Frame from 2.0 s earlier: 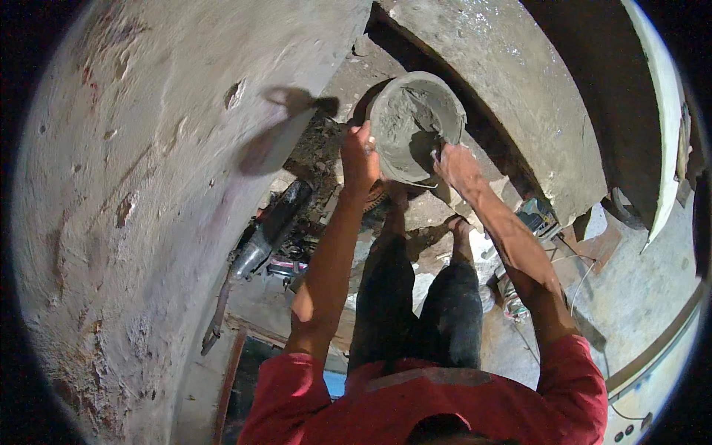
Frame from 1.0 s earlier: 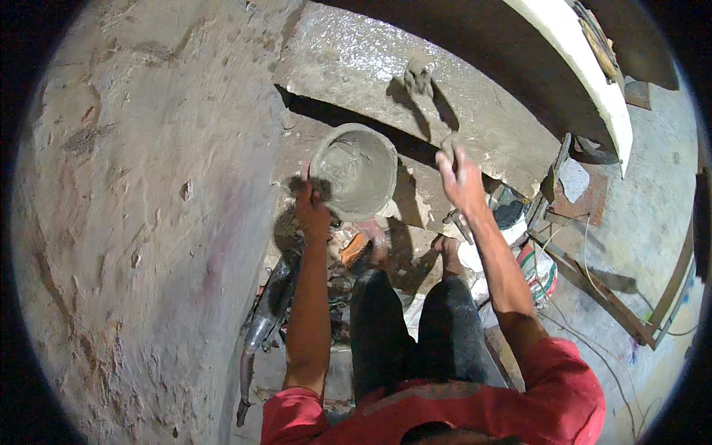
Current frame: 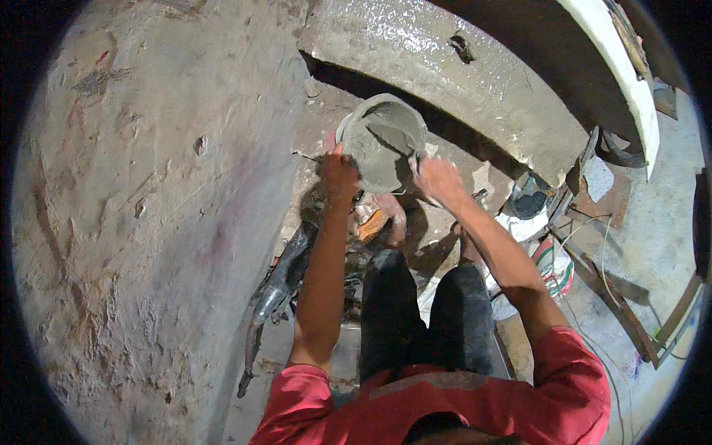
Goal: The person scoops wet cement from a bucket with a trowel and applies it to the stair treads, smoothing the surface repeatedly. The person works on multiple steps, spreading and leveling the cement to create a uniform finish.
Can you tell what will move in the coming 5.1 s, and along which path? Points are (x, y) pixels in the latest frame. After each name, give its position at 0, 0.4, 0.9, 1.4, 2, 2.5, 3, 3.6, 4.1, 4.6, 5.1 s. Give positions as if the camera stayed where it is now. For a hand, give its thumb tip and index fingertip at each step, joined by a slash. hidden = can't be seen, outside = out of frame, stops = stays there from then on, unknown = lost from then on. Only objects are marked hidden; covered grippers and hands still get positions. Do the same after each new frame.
wooden-handled trowel: (396, 141) (390, 147) (387, 154) (381, 172) (397, 153) (393, 158) (377, 170) (478, 152) (517, 111) (397, 149) (380, 170)
right hand: (416, 171)/(424, 166) (408, 164)/(414, 163) (411, 175)/(415, 173) (394, 184)/(403, 192) (422, 172)/(428, 173) (415, 175)/(420, 176) (389, 193)/(391, 191) (471, 198)/(474, 188) (504, 151)/(517, 144) (412, 187)/(415, 182) (387, 186)/(393, 186)

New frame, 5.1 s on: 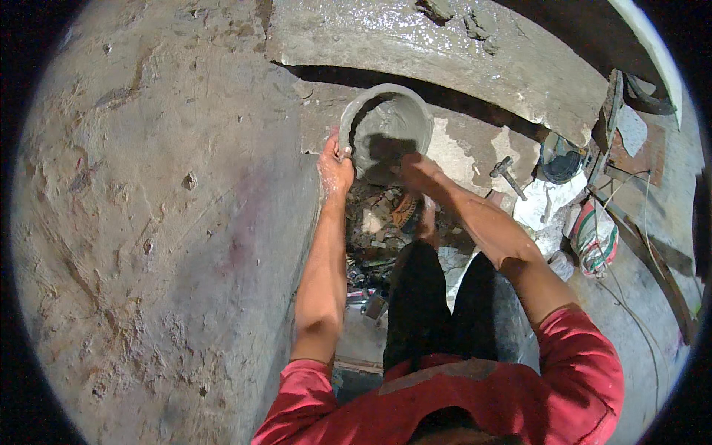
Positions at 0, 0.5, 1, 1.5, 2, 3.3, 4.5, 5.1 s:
grey cement bucket: (386, 133) (385, 134) (384, 133) (388, 131) (384, 131) (363, 134) stops
wooden-handled trowel: (388, 156) (394, 159) (546, 93) (421, 140) (383, 132) (541, 98) (546, 101) (519, 74)
left hand: (347, 151)/(344, 135) (348, 153)/(343, 138) (350, 152)/(340, 139) (352, 150)/(343, 136) (345, 152)/(338, 132) (326, 154)/(316, 145) (398, 62)/(348, 66) (391, 69)/(358, 73)
right hand: (397, 171)/(405, 169) (398, 186)/(405, 175) (523, 141)/(535, 143) (438, 176)/(451, 173) (393, 160)/(399, 157) (520, 132)/(532, 132) (551, 129)/(545, 141) (522, 113)/(526, 117)

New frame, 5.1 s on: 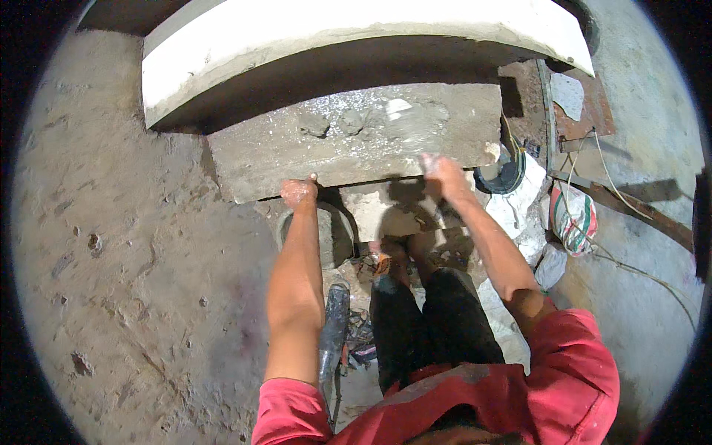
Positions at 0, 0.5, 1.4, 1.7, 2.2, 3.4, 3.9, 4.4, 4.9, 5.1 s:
wooden-handled trowel: (412, 131) (375, 117) (378, 121) (436, 136) (321, 142) (277, 144) (361, 135) (282, 132) (261, 156) (251, 160)
left hand: (314, 176)/(293, 187) (317, 179)/(295, 188) (320, 177)/(300, 186) (323, 178)/(305, 187) (327, 176)/(305, 183) (295, 188)/(283, 201) (275, 187)/(278, 198) (273, 186)/(276, 193) (272, 185)/(280, 192) (276, 182)/(285, 191)
right hand: (424, 165)/(433, 165) (395, 140)/(408, 150) (391, 145)/(404, 153) (445, 150)/(439, 172) (339, 149)/(357, 155) (288, 162)/(303, 180) (359, 156)/(375, 171) (291, 152)/(310, 155) (274, 166)/(288, 184) (265, 170)/(288, 176)

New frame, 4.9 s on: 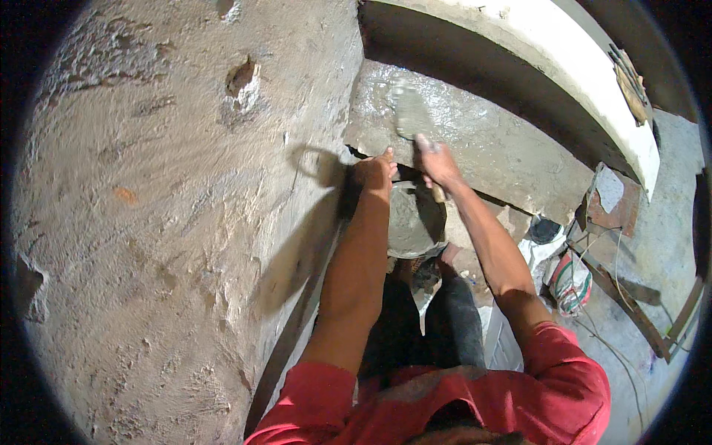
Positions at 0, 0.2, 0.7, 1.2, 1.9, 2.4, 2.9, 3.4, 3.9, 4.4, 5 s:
wooden-handled trowel: (413, 118) (400, 116) (408, 94) (391, 96) (444, 139) (514, 185) (412, 156) (480, 170) (494, 178) (465, 179) (510, 150)
left hand: (390, 149)/(387, 159) (391, 148)/(388, 159) (392, 150)/(388, 161) (392, 151)/(386, 160) (373, 156)/(375, 156) (371, 155)/(372, 156) (366, 174)/(363, 169) (415, 169)/(414, 168) (409, 161)/(408, 168) (405, 159)/(400, 161) (395, 157)/(390, 161)
right hand: (424, 136)/(426, 162) (419, 137)/(430, 154) (425, 103)/(443, 115) (411, 109)/(427, 135) (443, 165)/(446, 171) (502, 199)/(493, 211) (414, 187)/(422, 182) (472, 206)/(468, 206) (491, 206)/(493, 208) (471, 202)/(469, 206) (510, 177)/(500, 180)

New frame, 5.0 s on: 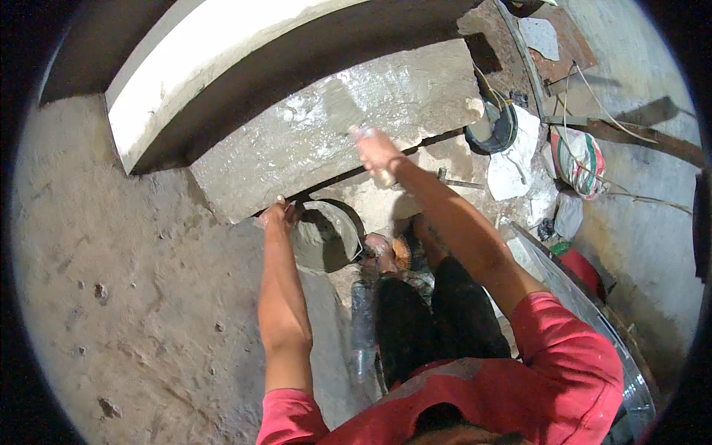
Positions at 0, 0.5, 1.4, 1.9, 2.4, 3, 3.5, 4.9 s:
wooden-handled trowel: (343, 112) (381, 113) (239, 180) (254, 151) (219, 167) (303, 127) (423, 92) hidden
left hand: (282, 195)/(284, 200) (283, 194)/(286, 198) (250, 221)/(236, 217) (259, 227)/(241, 212) (253, 226)/(240, 218) (261, 228)/(246, 212) (257, 233)/(243, 215) (266, 246)/(258, 240)
right hand: (363, 134)/(363, 143) (384, 136)/(386, 151) (254, 192)/(272, 193) (268, 173)/(277, 170) (229, 183)/(248, 182) (300, 151)/(305, 160) (414, 111)/(409, 124) (430, 259)/(436, 254)

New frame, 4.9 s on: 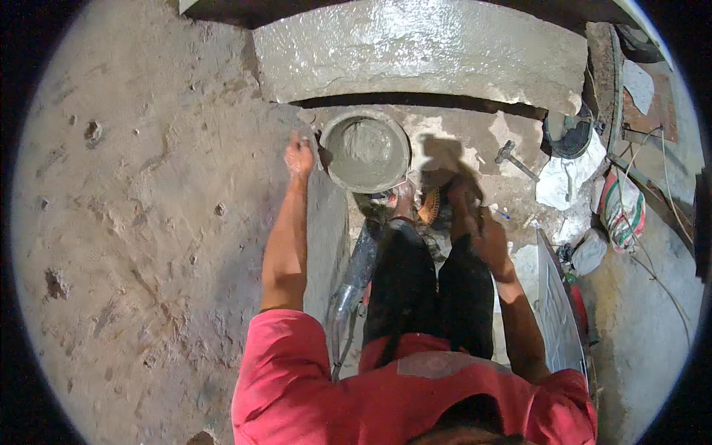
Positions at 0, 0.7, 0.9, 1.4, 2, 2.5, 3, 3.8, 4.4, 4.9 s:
grey cement bucket: (365, 150) (383, 152) (381, 151) (386, 151) (388, 152) (387, 151) (382, 150) (364, 140) stops
wooden-handled trowel: hidden (407, 138) (403, 139) (401, 161) (411, 146) (396, 167) (392, 160) (547, 98) (540, 94) (548, 109)
left hand: (303, 138)/(295, 130) (362, 157)/(358, 140) (356, 155)/(352, 139) (359, 158)/(358, 142) (361, 157)/(362, 141) (360, 155)/(361, 139) (340, 149)/(335, 136) (440, 84)/(435, 92) (431, 84)/(430, 89) (428, 87)/(427, 91)
right hand: (474, 217)/(479, 215) (417, 161)/(424, 154) (415, 170)/(421, 164) (408, 191)/(411, 186) (414, 176)/(420, 166) (404, 192)/(406, 187) (407, 208)/(410, 198) (526, 136)/(542, 134) (534, 118)/(524, 127) (533, 142)/(539, 144)

